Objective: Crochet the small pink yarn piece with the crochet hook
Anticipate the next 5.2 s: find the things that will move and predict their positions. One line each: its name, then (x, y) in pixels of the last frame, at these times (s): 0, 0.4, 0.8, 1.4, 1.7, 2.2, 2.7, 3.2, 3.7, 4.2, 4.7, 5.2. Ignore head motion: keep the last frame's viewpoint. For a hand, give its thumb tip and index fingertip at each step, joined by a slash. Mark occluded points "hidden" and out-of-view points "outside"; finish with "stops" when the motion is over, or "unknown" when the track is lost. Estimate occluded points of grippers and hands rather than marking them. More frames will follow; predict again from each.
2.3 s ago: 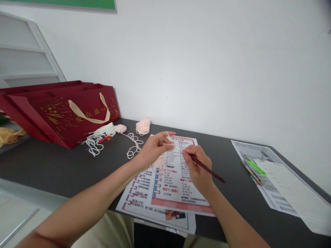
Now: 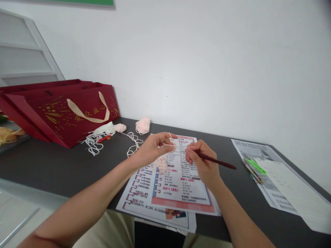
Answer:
dark red crochet hook: (209, 158) (196, 170) (192, 175) (207, 153) (206, 165) (209, 158) (207, 150) (184, 171) (207, 155) (210, 156) (211, 154) (191, 170)
left hand: (176, 148)/(177, 141) (175, 147)/(174, 150) (180, 150)/(181, 142) (177, 146)/(178, 137) (176, 147)/(178, 137) (174, 148)/(177, 139) (175, 149)/(179, 137) (178, 149)/(181, 138) (171, 148)/(178, 139) (168, 154)/(179, 148) (178, 150)/(179, 141) (179, 152)/(181, 149)
right hand: (188, 149)/(191, 155) (182, 157)/(181, 160) (180, 159)/(176, 161) (189, 145)/(192, 153) (185, 154)/(187, 157) (187, 150)/(190, 156) (190, 146)/(195, 153) (178, 161)/(174, 162) (188, 150)/(190, 150) (191, 156)/(195, 156) (190, 148)/(194, 153) (179, 158)/(177, 161)

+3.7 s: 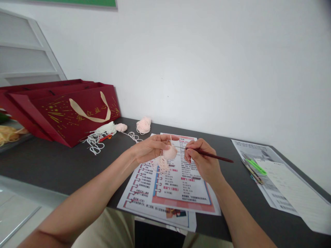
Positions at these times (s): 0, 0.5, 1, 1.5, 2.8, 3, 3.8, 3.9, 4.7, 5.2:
dark red crochet hook: (207, 154) (210, 155) (211, 154) (192, 169) (211, 156) (201, 154) (209, 155) (209, 155) (211, 155) (191, 174)
left hand: (172, 148)/(179, 139) (169, 153)/(179, 147) (178, 150)/(180, 141) (180, 152)/(181, 148) (177, 149)/(180, 137) (180, 149)/(182, 136) (169, 151)/(179, 143) (169, 151)/(179, 144) (177, 150)/(176, 148) (178, 149)/(178, 150)
right hand: (188, 150)/(191, 150) (191, 156)/(195, 155) (191, 148)/(195, 153) (180, 158)/(177, 160) (191, 148)/(195, 154) (187, 148)/(189, 154) (190, 152)/(192, 152) (190, 154)/(193, 154) (190, 148)/(194, 154) (180, 159)/(178, 162)

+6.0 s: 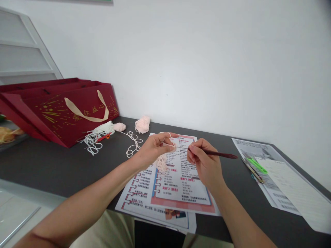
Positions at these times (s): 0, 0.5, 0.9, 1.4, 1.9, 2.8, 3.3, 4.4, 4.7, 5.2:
dark red crochet hook: (210, 153) (198, 166) (205, 160) (211, 156) (212, 154) (186, 175) (212, 159) (209, 157) (211, 156) (211, 154)
small pink crocheted piece: (165, 155) (168, 156) (170, 153) (166, 157) (168, 155) (170, 157) (166, 156) (168, 154) (167, 157) (166, 162)
left hand: (176, 148)/(174, 148) (180, 149)/(180, 136) (173, 147)/(178, 137) (168, 151)/(178, 144) (174, 152)/(179, 142) (180, 149)/(181, 139) (177, 149)/(174, 148) (171, 149)/(179, 138) (169, 151)/(178, 142) (169, 156)/(180, 148)
right hand: (190, 146)/(194, 154) (181, 153)/(182, 155) (186, 152)/(188, 153) (191, 154)/(193, 153) (191, 149)/(196, 152) (179, 160)/(174, 160) (191, 149)/(193, 157) (188, 151)/(192, 152) (189, 154)/(192, 153) (193, 153)/(198, 155)

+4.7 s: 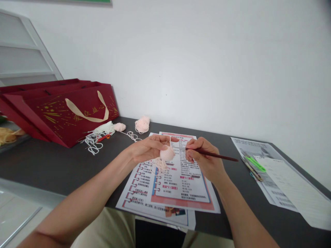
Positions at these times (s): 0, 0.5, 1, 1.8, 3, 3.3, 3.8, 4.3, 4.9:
dark red crochet hook: (209, 154) (208, 151) (210, 154) (186, 173) (191, 172) (205, 155) (209, 152) (210, 153) (191, 169)
left hand: (168, 149)/(177, 140) (168, 154)/(179, 146) (175, 149)/(178, 139) (179, 149)/(181, 139) (178, 148)/(181, 137) (170, 146)/(177, 136) (169, 150)/(178, 144) (176, 149)/(178, 141) (179, 149)/(179, 150)
right hand: (187, 152)/(190, 151) (191, 151)/(196, 153) (189, 148)/(192, 152) (178, 158)/(172, 158) (179, 157)/(177, 157) (185, 150)/(187, 151) (190, 152)/(193, 152) (189, 147)/(193, 151) (179, 156)/(177, 158)

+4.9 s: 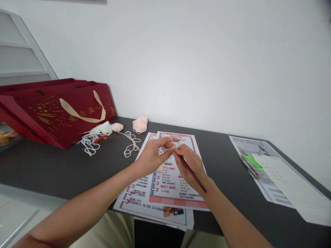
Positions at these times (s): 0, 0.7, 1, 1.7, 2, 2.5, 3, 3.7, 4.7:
dark red crochet hook: (189, 169) (199, 165) (206, 153) (198, 158) (186, 174) (204, 151) (203, 150) (206, 158) (204, 155)
left hand: (176, 148)/(177, 149) (174, 144)/(174, 133) (174, 146)/(176, 135) (176, 148)/(178, 135) (175, 149)/(179, 137) (167, 150)/(176, 139) (166, 155)/(178, 147) (173, 147)/(172, 146) (172, 144)/(174, 134)
right hand: (176, 156)/(175, 158) (179, 151)/(180, 154) (186, 145)/(188, 152) (180, 149)/(180, 153) (176, 159)/(173, 159) (184, 150)/(188, 150) (188, 150)/(193, 152) (184, 149)/(187, 154) (184, 145)/(187, 152)

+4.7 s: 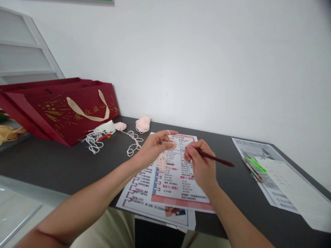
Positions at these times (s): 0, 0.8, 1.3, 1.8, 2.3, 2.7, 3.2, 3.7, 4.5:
dark red crochet hook: (208, 156) (185, 173) (207, 153) (211, 154) (208, 149) (212, 154) (203, 166) (198, 171) (193, 170)
left hand: (176, 145)/(178, 134) (180, 147)/(180, 137) (172, 146)/(178, 136) (168, 149)/(178, 141) (173, 152)/(180, 141) (177, 149)/(179, 139) (175, 146)/(175, 145) (177, 145)/(178, 135) (178, 145)/(177, 133)
right hand: (187, 145)/(190, 153) (178, 157)/(176, 157) (187, 148)/(191, 149) (188, 152)/(192, 151) (194, 148)/(198, 151) (189, 148)/(193, 151) (182, 154)/(183, 157) (182, 157)/(182, 158) (180, 156)/(178, 158)

